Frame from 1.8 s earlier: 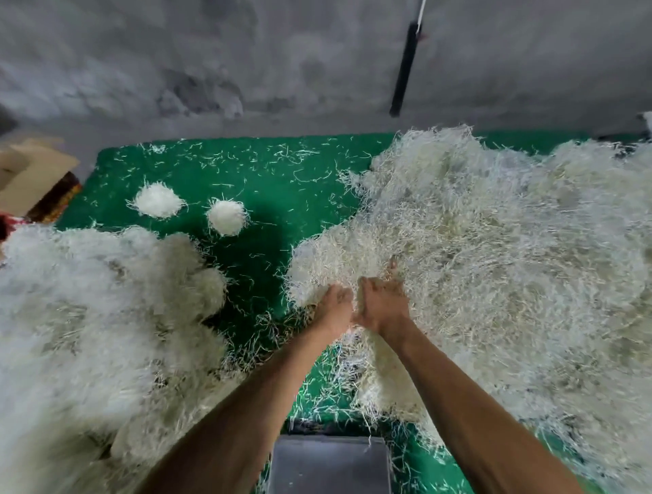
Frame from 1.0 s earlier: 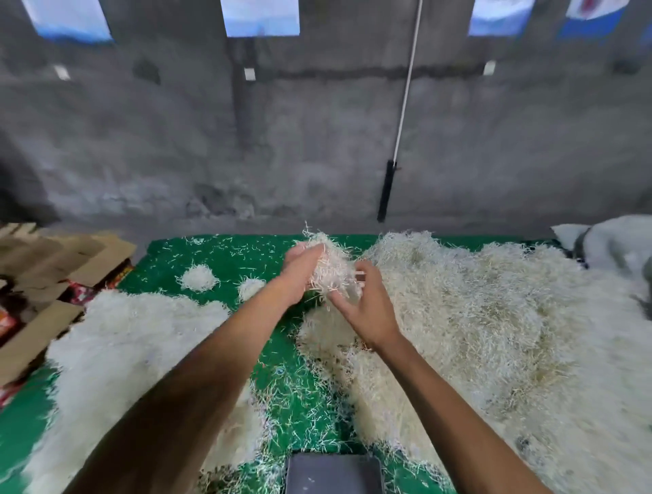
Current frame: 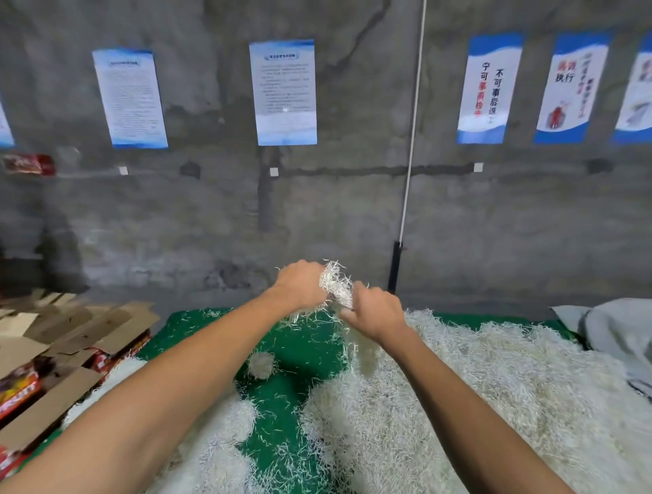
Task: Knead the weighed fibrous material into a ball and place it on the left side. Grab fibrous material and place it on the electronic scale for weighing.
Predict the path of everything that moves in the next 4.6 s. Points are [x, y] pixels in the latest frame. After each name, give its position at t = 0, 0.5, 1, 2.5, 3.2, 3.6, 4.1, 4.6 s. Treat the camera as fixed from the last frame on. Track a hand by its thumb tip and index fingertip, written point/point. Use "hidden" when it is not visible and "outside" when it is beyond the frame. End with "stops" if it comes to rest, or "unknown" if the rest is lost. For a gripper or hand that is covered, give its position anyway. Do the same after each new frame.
ball of pale shredded fibers: [334, 282] [308, 247] [314, 277] [286, 333] [313, 485] outside outside outside
left hand: [328, 294]/[318, 282] [301, 248]/[300, 255] [305, 273]/[285, 277] [276, 319]/[307, 319] [303, 452]/[310, 465] outside outside outside
right hand: [339, 308]/[358, 305] [366, 328]/[378, 331] [379, 305]/[393, 291] [282, 336]/[276, 315] outside/[312, 463] outside outside outside

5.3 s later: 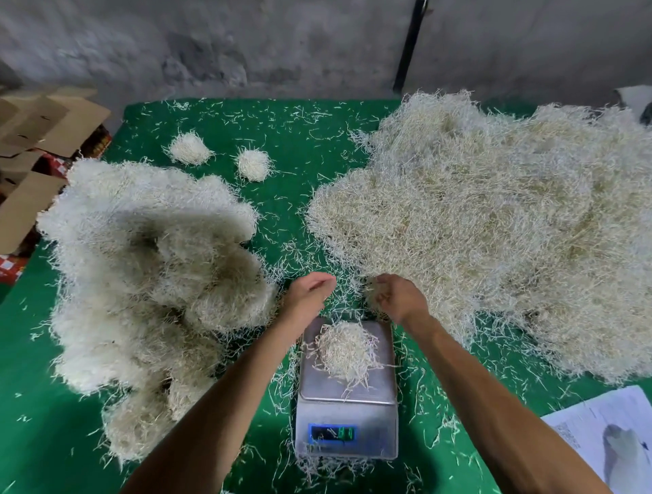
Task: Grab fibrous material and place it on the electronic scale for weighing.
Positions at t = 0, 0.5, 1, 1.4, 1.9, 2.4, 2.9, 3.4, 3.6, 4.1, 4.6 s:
small tuft of pale shredded fibers: hidden [356, 228] [361, 147] [349, 198] [281, 190] [345, 165] [303, 216] [325, 227] [353, 274] [345, 325] [344, 313]
left hand: [335, 284]/[335, 278] [361, 235]/[352, 214] [358, 103]/[354, 107] [351, 217]/[334, 200] [281, 182]/[277, 180] [341, 133]/[335, 154] [294, 232]/[285, 196] [322, 242]/[312, 213] [359, 286]/[358, 255] [313, 325]/[316, 317] [330, 319]/[310, 290]
right hand: [379, 299]/[376, 281] [365, 209]/[364, 214] [389, 188]/[396, 183] [437, 195]/[438, 193] [451, 205]/[451, 206] [374, 209]/[364, 204] [431, 191]/[426, 190] [437, 230]/[436, 219] [368, 256]/[371, 253] [372, 312]/[378, 322] [370, 312]/[375, 292]

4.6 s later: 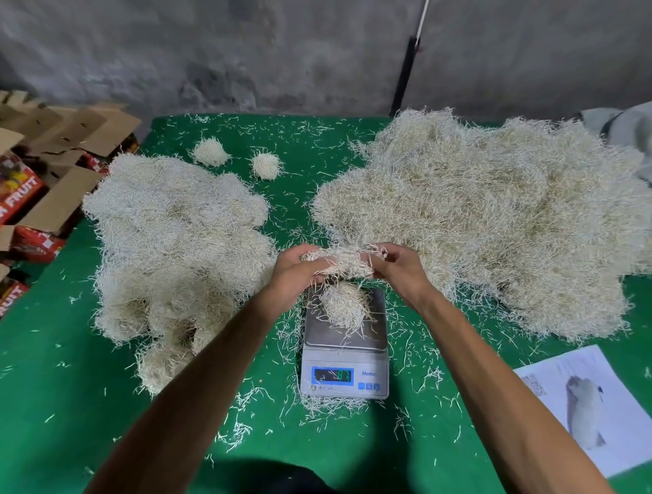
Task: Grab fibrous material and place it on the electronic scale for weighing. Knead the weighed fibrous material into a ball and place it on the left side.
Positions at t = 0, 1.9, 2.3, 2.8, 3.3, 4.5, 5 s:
ball of pale shredded fibers: [344, 306] [344, 306] [344, 306] [344, 306] [344, 306] [325, 253] [257, 244]
small tuft of pale shredded fibers: [344, 262] [348, 283] hidden hidden hidden hidden hidden
left hand: [333, 262]/[316, 247] [246, 266]/[222, 259] [242, 245]/[225, 253] [261, 253]/[249, 256] [272, 256]/[250, 255] [328, 261]/[341, 265] [255, 227]/[258, 227]
right hand: [364, 257]/[369, 249] [366, 275]/[368, 274] [382, 271]/[387, 276] [394, 276]/[394, 280] [384, 271]/[393, 269] [312, 235]/[320, 225] [253, 245]/[249, 221]

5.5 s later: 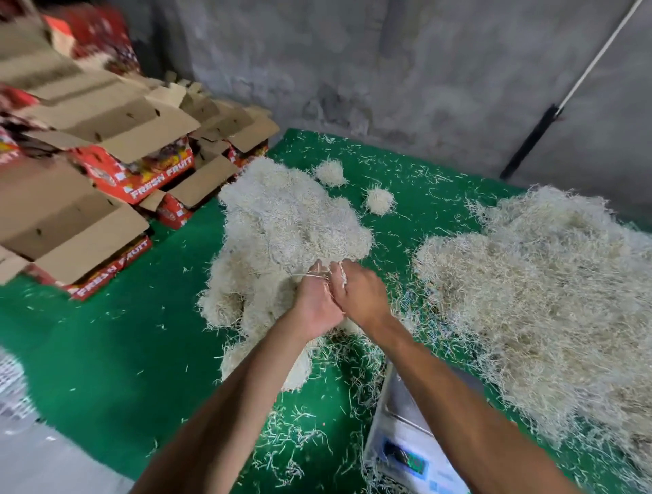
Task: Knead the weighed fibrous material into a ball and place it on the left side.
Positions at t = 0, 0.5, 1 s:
ball of pale shredded fibers: [331, 279] [297, 238] hidden
left hand: [323, 261]/[356, 270] [283, 227]/[283, 223] [434, 249]/[440, 244]
right hand: [334, 263]/[339, 279] [313, 234]/[322, 230] [437, 252]/[448, 236]

